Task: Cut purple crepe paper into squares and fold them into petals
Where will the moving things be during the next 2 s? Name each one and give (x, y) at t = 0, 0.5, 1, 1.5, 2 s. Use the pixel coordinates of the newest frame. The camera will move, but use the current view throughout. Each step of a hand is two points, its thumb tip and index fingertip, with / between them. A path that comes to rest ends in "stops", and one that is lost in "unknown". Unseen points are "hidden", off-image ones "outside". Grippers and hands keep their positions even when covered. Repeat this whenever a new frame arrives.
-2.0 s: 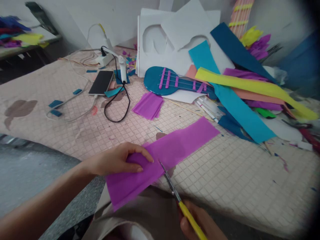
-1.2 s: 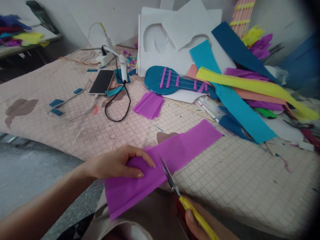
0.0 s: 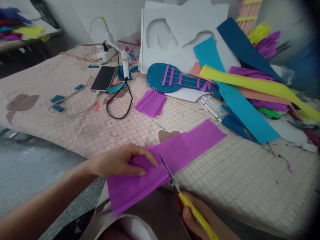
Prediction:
scissors with yellow and red handles: (179, 192) (181, 198) (184, 189) (187, 180) (187, 183)
folded purple crepe paper: (138, 182) (138, 183) (138, 185) (138, 193) (138, 192)
left hand: (147, 175)/(157, 167) (146, 175)/(156, 167) (148, 178)/(158, 169) (149, 192)/(164, 181) (153, 171)/(158, 171)
right hand: (181, 208)/(178, 215) (184, 213)/(177, 218) unknown

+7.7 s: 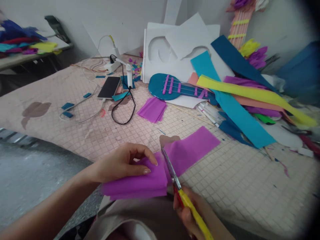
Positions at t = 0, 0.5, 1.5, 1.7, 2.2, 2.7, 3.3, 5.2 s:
scissors with yellow and red handles: (179, 189) (197, 135) (214, 113) (218, 107) (210, 113) (216, 113) (221, 111) (220, 112)
folded purple crepe paper: (137, 182) (123, 161) (164, 124) (175, 126) (182, 124) (187, 124) (186, 126) (195, 131)
purple crepe paper strip: (193, 149) (177, 158) (213, 118) (220, 109) stops
left hand: (151, 172)/(154, 167) (137, 149)/(139, 145) (178, 119)/(179, 115) (187, 119)/(189, 115) (180, 110)/(179, 110) (182, 112)/(178, 109) (181, 121)/(184, 109) (190, 114)/(187, 118)
right hand: (177, 210)/(177, 212) (195, 140)/(195, 134) unknown

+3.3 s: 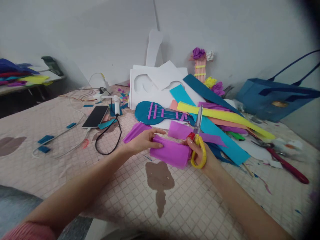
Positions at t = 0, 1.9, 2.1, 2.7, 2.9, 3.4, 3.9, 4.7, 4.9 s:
scissors with yellow and red handles: (197, 136) (196, 137) (195, 137) (195, 137) (194, 137) (195, 137) (196, 137) (192, 140) (187, 143)
folded purple crepe paper: (170, 152) (178, 157) (176, 156) (175, 155) (175, 155) (174, 154) (174, 154) (171, 158) (169, 161)
left hand: (164, 147)/(167, 134) (170, 142)/(170, 144) (173, 149)/(170, 147) (168, 141)/(163, 144) (168, 142)/(163, 145) (169, 142)/(163, 145) (168, 141)/(161, 143) (168, 147)/(168, 142) (171, 145)/(167, 146)
right hand: (187, 139)/(186, 142) (183, 146)/(187, 143) (183, 145)/(188, 143) (182, 144)/(188, 142) (181, 145)/(187, 143) (182, 145)/(188, 142) (183, 144)/(189, 142) (179, 149)/(184, 145) (174, 153)/(181, 148)

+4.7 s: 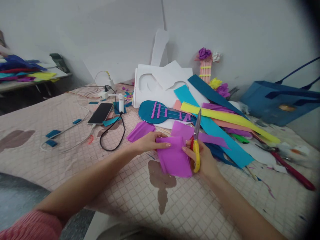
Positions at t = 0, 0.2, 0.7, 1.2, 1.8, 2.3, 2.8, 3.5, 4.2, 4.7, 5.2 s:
scissors with yellow and red handles: (195, 140) (191, 143) (198, 139) (198, 139) (196, 140) (192, 140) (192, 140) (185, 148) (184, 148) (180, 151) (181, 150)
folded purple crepe paper: (174, 157) (172, 160) (175, 154) (173, 150) (172, 149) (172, 150) (169, 158) stops
left hand: (171, 146)/(171, 141) (174, 144)/(171, 145) (176, 142)/(174, 143) (173, 146)/(171, 142) (171, 152)/(165, 147) (169, 152)/(165, 147) (165, 158)/(163, 150) (157, 164)/(160, 166) (154, 161)/(156, 166) (160, 163)/(157, 163) (158, 164)/(168, 153)
right hand: (182, 148)/(188, 145) (178, 152)/(185, 147) (185, 145)/(191, 143) (185, 144)/(190, 144) (183, 148)/(189, 144) (181, 149)/(188, 145) (185, 148)/(189, 146) (180, 153)/(181, 146) (179, 153)/(181, 147) (177, 155)/(180, 153) (178, 154)/(181, 151)

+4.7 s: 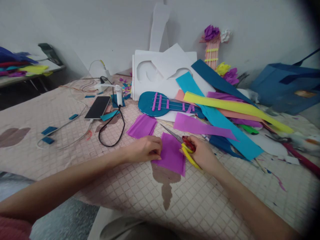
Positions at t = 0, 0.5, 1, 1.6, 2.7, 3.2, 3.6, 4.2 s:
scissors with yellow and red handles: (183, 144) (185, 143) (188, 144) (198, 133) hidden (191, 137) (187, 141) (186, 140)
left hand: (163, 158)/(159, 158) (160, 159)/(171, 147) (159, 157)/(168, 146) (160, 157)/(170, 146) (162, 161)/(176, 149) (161, 160)/(176, 149) (161, 160)/(175, 149) (164, 140)/(165, 134)
right hand: (181, 149)/(184, 146) (181, 148)/(185, 145) (182, 147)/(185, 144) (190, 140)/(194, 138) unknown

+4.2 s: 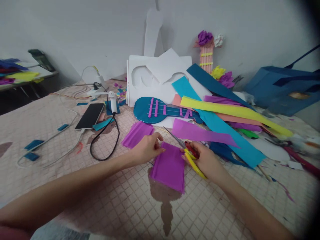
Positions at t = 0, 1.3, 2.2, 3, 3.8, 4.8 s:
scissors with yellow and red handles: (186, 149) (202, 138) (199, 138) (195, 136) (195, 135) (206, 131)
folded purple crepe paper: (169, 167) (169, 167) (171, 167) (173, 164) (171, 160) (177, 153)
left hand: (162, 150)/(163, 143) (169, 148)/(168, 139) (173, 155)/(170, 150) (177, 152)/(173, 147) (172, 150)/(169, 145) (181, 146)/(180, 141)
right hand: (182, 155)/(184, 150) (192, 147)/(196, 144) (189, 149)/(195, 144) (182, 149)/(189, 143) (183, 149)/(191, 143) (191, 143)/(199, 141)

